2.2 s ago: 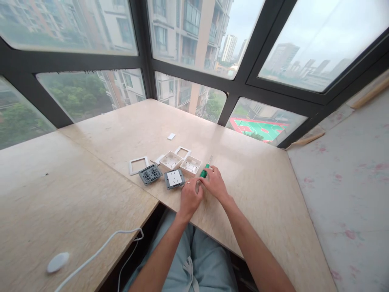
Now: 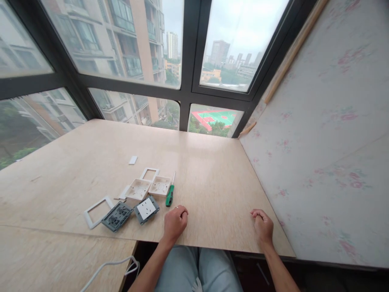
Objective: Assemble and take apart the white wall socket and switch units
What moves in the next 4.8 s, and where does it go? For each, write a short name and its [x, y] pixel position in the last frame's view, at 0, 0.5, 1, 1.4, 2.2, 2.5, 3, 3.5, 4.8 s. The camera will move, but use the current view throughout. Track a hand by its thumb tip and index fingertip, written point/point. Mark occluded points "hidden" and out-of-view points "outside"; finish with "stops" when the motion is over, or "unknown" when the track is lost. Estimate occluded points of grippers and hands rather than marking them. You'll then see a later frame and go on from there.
white square mounting box: [160, 187] [160, 187] [160, 187] [160, 187] [160, 187] [160, 187] [160, 187] [163, 187] [229, 203]
left hand: [182, 212]/[187, 216] [182, 209]/[186, 212] [182, 209]/[186, 211] [181, 210]/[185, 212] [186, 217]/[190, 219] [185, 220]/[191, 221] [168, 188]/[166, 168] [158, 195]/[165, 170] [219, 205]/[213, 192]
right hand: [256, 217]/[253, 217] [255, 215]/[254, 216] [257, 217]/[254, 218] [255, 219]/[259, 221] [256, 221]/[252, 217] [254, 223]/[251, 222] [250, 224]/[247, 226] stops

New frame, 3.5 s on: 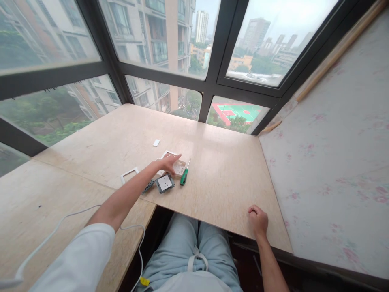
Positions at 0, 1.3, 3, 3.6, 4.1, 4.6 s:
white square mounting box: [179, 168] [236, 193] stops
white socket module with grey frame: [165, 183] [165, 183] [175, 175] [242, 189] [238, 190] [237, 189]
left hand: [174, 174]/[181, 155] [226, 192]/[222, 180] unknown
right hand: [253, 214]/[249, 214] [254, 213]/[249, 214] [174, 188]/[171, 167] [238, 199]/[238, 181] [235, 201]/[233, 184] [237, 200]/[239, 181]

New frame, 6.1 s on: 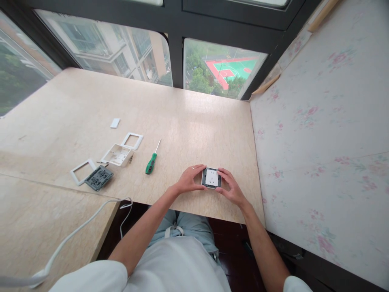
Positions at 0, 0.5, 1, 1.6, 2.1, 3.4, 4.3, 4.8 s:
left hand: [207, 191]/[207, 166] [207, 192]/[207, 166] [207, 191]/[207, 166] [207, 195]/[208, 171] [207, 199]/[207, 174] [128, 171]/[129, 163] [129, 171]/[131, 170] [136, 176]/[138, 176]
right hand: [217, 189]/[217, 172] [216, 188]/[217, 173] [216, 189]/[216, 174] [215, 192]/[215, 178] [215, 197]/[216, 181] [227, 191]/[226, 188] stops

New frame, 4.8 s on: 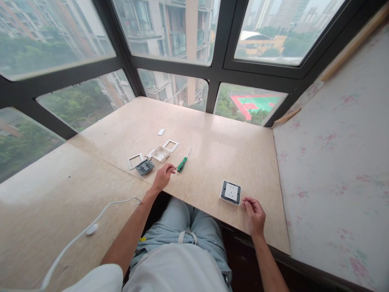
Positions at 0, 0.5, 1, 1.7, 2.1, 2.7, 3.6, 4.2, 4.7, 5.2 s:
small metal screw: [176, 169] [206, 179] [224, 182] [225, 185] [225, 186] hidden hidden hidden hidden hidden
left hand: [174, 168]/[174, 169] [205, 178]/[204, 178] [223, 183]/[225, 183] [224, 185]/[226, 186] [224, 185]/[226, 187] [223, 187]/[226, 191] [226, 204]/[225, 177] [224, 203]/[222, 179] [219, 196]/[221, 187] [220, 199]/[221, 185]
right hand: [246, 201]/[245, 199] [246, 201]/[244, 199] [248, 200]/[246, 198] [226, 199]/[230, 183] [227, 199]/[231, 184] [227, 199]/[231, 184] [227, 199]/[234, 182] [231, 178]/[230, 173] [170, 159]/[167, 158] [169, 159]/[169, 163]

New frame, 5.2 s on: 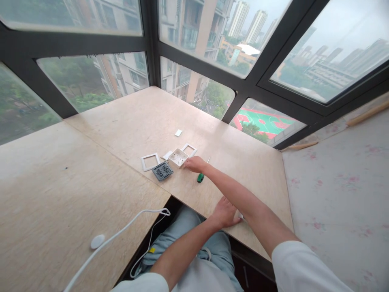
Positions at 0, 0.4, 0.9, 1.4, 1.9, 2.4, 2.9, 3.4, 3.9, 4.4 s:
small metal screw: hidden hidden [267, 201] [265, 213] [263, 214] [263, 215] [264, 215] [262, 215] hidden hidden
left hand: [243, 219]/[244, 204] [243, 219]/[243, 202] [240, 217]/[241, 202] [241, 216]/[240, 201] [241, 216]/[240, 202] [240, 217]/[240, 203] [240, 217]/[240, 203] [240, 217]/[240, 203] [240, 218]/[241, 203] [207, 184]/[204, 177]
right hand: [189, 166]/[187, 169] [203, 167]/[201, 167] [270, 200]/[266, 198] [267, 214]/[263, 213] [265, 216]/[260, 214] [265, 217]/[260, 215] [267, 219]/[261, 214] [264, 220]/[259, 215] [267, 222]/[265, 214] [252, 227]/[264, 211]

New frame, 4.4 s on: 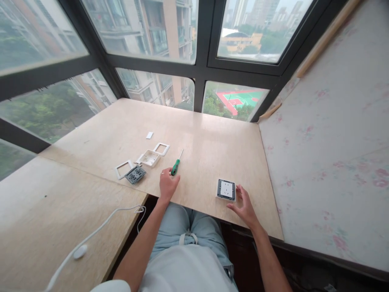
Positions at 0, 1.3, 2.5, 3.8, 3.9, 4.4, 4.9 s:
green-handled screwdriver: [177, 164] [197, 172] [217, 173] [231, 177] [228, 176] [223, 174] [227, 173]
left hand: [178, 176]/[174, 170] [197, 161]/[196, 161] [223, 167]/[224, 164] [241, 180]/[243, 169] [235, 178]/[239, 168] [234, 173]/[228, 168] [232, 164]/[231, 164]
right hand: [228, 204]/[239, 185] [228, 200]/[239, 182] [220, 197]/[222, 181] stops

